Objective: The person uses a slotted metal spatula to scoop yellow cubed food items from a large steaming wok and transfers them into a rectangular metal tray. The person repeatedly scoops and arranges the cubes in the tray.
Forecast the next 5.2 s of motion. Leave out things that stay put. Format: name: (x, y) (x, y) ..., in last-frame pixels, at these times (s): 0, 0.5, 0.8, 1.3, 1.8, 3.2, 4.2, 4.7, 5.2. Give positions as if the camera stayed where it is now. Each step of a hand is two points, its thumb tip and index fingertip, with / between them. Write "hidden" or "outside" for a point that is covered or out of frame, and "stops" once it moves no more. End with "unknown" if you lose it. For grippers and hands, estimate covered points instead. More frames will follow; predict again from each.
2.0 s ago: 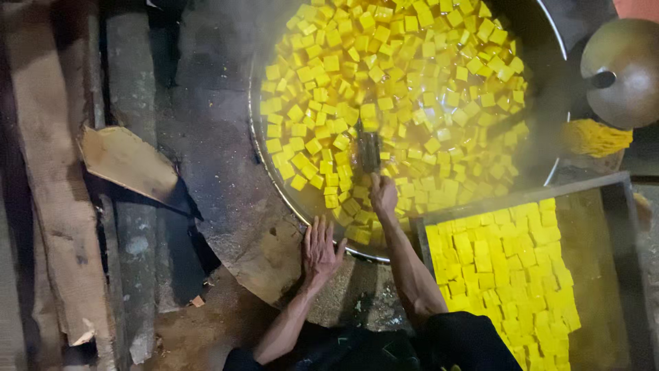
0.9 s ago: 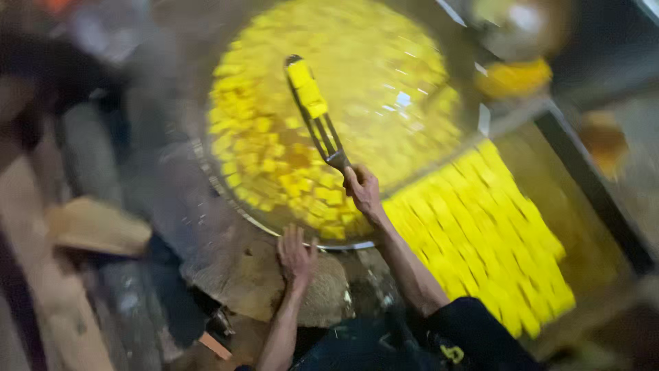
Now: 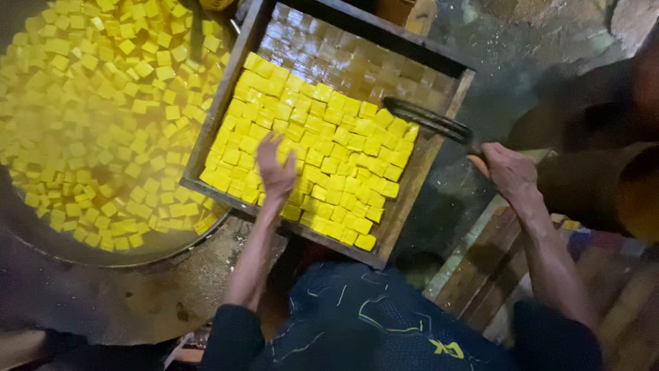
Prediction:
slotted metal spatula: (438, 124) (425, 123) (388, 100) (180, 191) (154, 163) (141, 161) (148, 169) (62, 123) (192, 64)
left hand: (291, 152)/(280, 138) (364, 115)/(363, 105) (309, 180)/(306, 166) (176, 237)/(153, 241) (157, 243)/(139, 244) (145, 237)/(129, 238) (143, 235)/(126, 237) (151, 232)/(135, 233) (231, 179)/(211, 168)
right hand: (471, 158)/(485, 151) (466, 154)/(478, 146) (406, 158)/(410, 160) (211, 198)/(225, 194) (166, 173)/(180, 168) (172, 175)/(186, 170) (176, 180)/(190, 175) (106, 146)/(121, 145) (237, 91)/(245, 92)

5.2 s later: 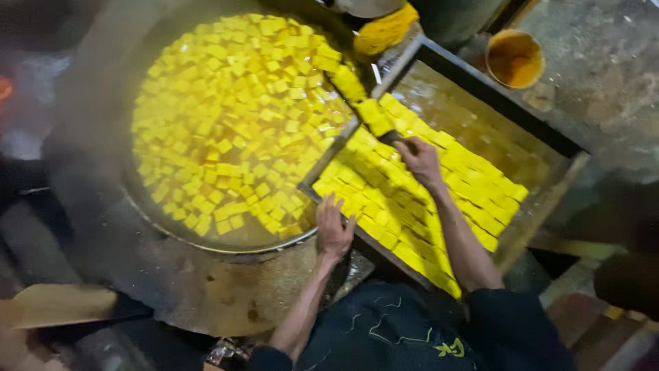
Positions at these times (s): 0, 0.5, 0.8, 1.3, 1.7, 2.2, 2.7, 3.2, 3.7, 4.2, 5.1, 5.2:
slotted metal spatula: (366, 111) (441, 124) (452, 131) (475, 121) (278, 198) (263, 178) (258, 174) (224, 171) (259, 177) (233, 139) (248, 186) (230, 176)
left hand: (351, 218)/(337, 202) (388, 216)/(371, 198) (393, 217)/(374, 199) (389, 216)/(374, 201) (285, 240)/(265, 234) (278, 243)/(260, 237) (276, 239)/(260, 233) stops
right hand: (396, 146)/(398, 147) (473, 148)/(484, 149) (470, 157)/(479, 153) (473, 160)/(477, 157) (314, 217)/(322, 226) (275, 185)/(287, 184) (274, 185)/(285, 181) (259, 193)/(267, 197) (269, 189)/(278, 194) (246, 156)/(253, 160) (258, 196)/(271, 198) (247, 192)/(260, 193)

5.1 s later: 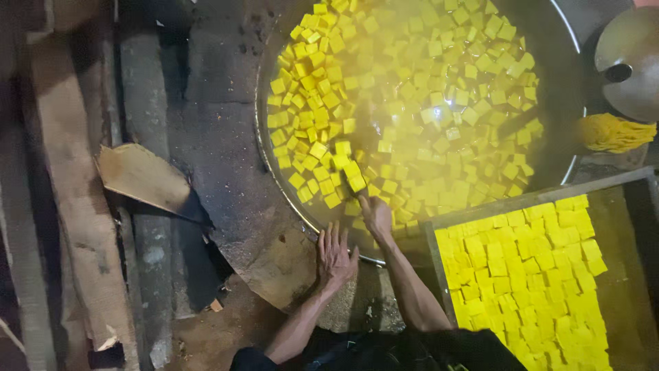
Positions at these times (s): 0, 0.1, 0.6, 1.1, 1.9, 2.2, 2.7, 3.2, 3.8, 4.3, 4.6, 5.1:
slotted metal spatula: (355, 179) (347, 161) (409, 160) (588, 314) outside outside (592, 298) (364, 194) (351, 171) (360, 177) (355, 157) (357, 148)
left hand: (356, 248)/(343, 228) (357, 250)/(343, 230) (342, 249)/(330, 235) (389, 261)/(386, 244) (577, 313)/(587, 296) (571, 297)/(581, 280) (474, 299)/(479, 280) (347, 246)/(328, 225) (343, 253)/(325, 230) stops
right hand: (361, 196)/(366, 204) (353, 187)/(360, 193) (419, 210)/(412, 212) (593, 364)/(594, 364) outside outside (557, 350)/(549, 345) (380, 223)/(387, 226) (364, 198)/(370, 204) (367, 202)/(370, 209) (363, 185)/(369, 192) (365, 179)/(368, 181)

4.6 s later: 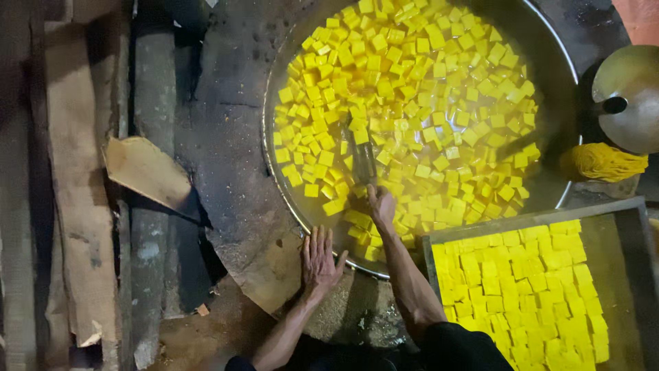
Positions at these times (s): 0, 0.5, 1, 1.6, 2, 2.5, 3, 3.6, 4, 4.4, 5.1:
slotted metal spatula: (362, 158) (367, 148) (481, 237) outside outside outside outside (485, 251) (369, 186) (359, 151) (362, 177)
left hand: (345, 251)/(327, 227) (342, 252)/(325, 228) (325, 251)/(313, 240) (463, 273)/(472, 256) (547, 344)/(572, 339) (530, 368)/(559, 361) outside/(549, 365) (342, 212)/(332, 193) (332, 221)/(315, 201) stops
right hand: (369, 186)/(374, 194) (372, 180)/(375, 183) (489, 296)/(488, 292) outside outside outside outside (466, 315)/(460, 313) (378, 220)/(382, 226) (360, 173)/(363, 179) (371, 210)/(377, 216)

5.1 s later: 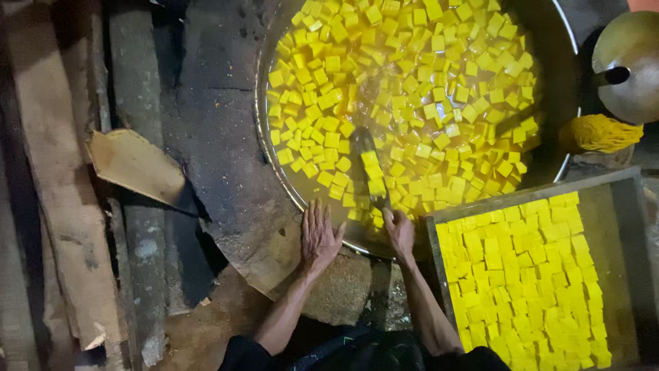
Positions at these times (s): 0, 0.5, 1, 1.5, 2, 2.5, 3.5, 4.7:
slotted metal spatula: (373, 173) (346, 124) (504, 178) (593, 243) (592, 260) (460, 197) (344, 152) (522, 212)
left hand: (342, 223)/(324, 203) (341, 220)/(323, 199) (404, 237)/(398, 214) (462, 275)/(465, 247) (467, 281)/(466, 251) (410, 246)/(402, 225) (347, 230)/(330, 208) (338, 217)/(328, 203)
right hand: (383, 209)/(388, 215) (366, 161)/(367, 167) (504, 237)/(497, 236) (596, 285)/(598, 291) (590, 289)/(598, 292) (467, 256)/(458, 262) (353, 176)/(356, 184) (516, 266)/(512, 263)

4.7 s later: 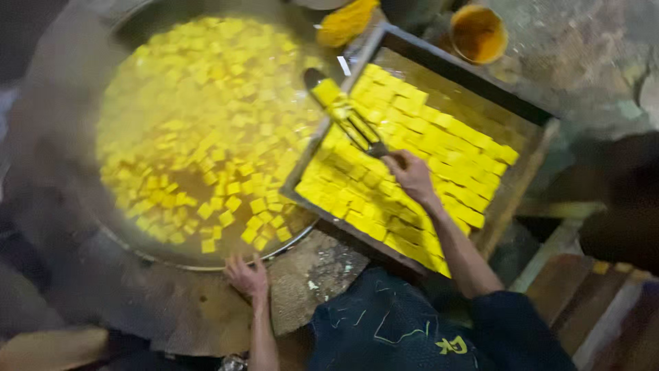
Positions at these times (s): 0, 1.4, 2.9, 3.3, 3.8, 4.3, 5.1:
slotted metal spatula: (350, 120) (551, 190) (409, 139) (227, 187) (223, 162) (191, 142) (211, 172)
left hand: (256, 250)/(240, 247) (431, 123)/(430, 109) (242, 207)/(230, 207) (236, 231)/(219, 228) (228, 234)/(208, 232) (229, 233)/(213, 232) (224, 230)/(208, 230)
right hand: (385, 160)/(388, 159) (523, 237)/(525, 237) (412, 188)/(417, 181) (252, 205)/(260, 215) (241, 183)/(253, 180) (217, 168)/(227, 169) (220, 181)/(231, 187)

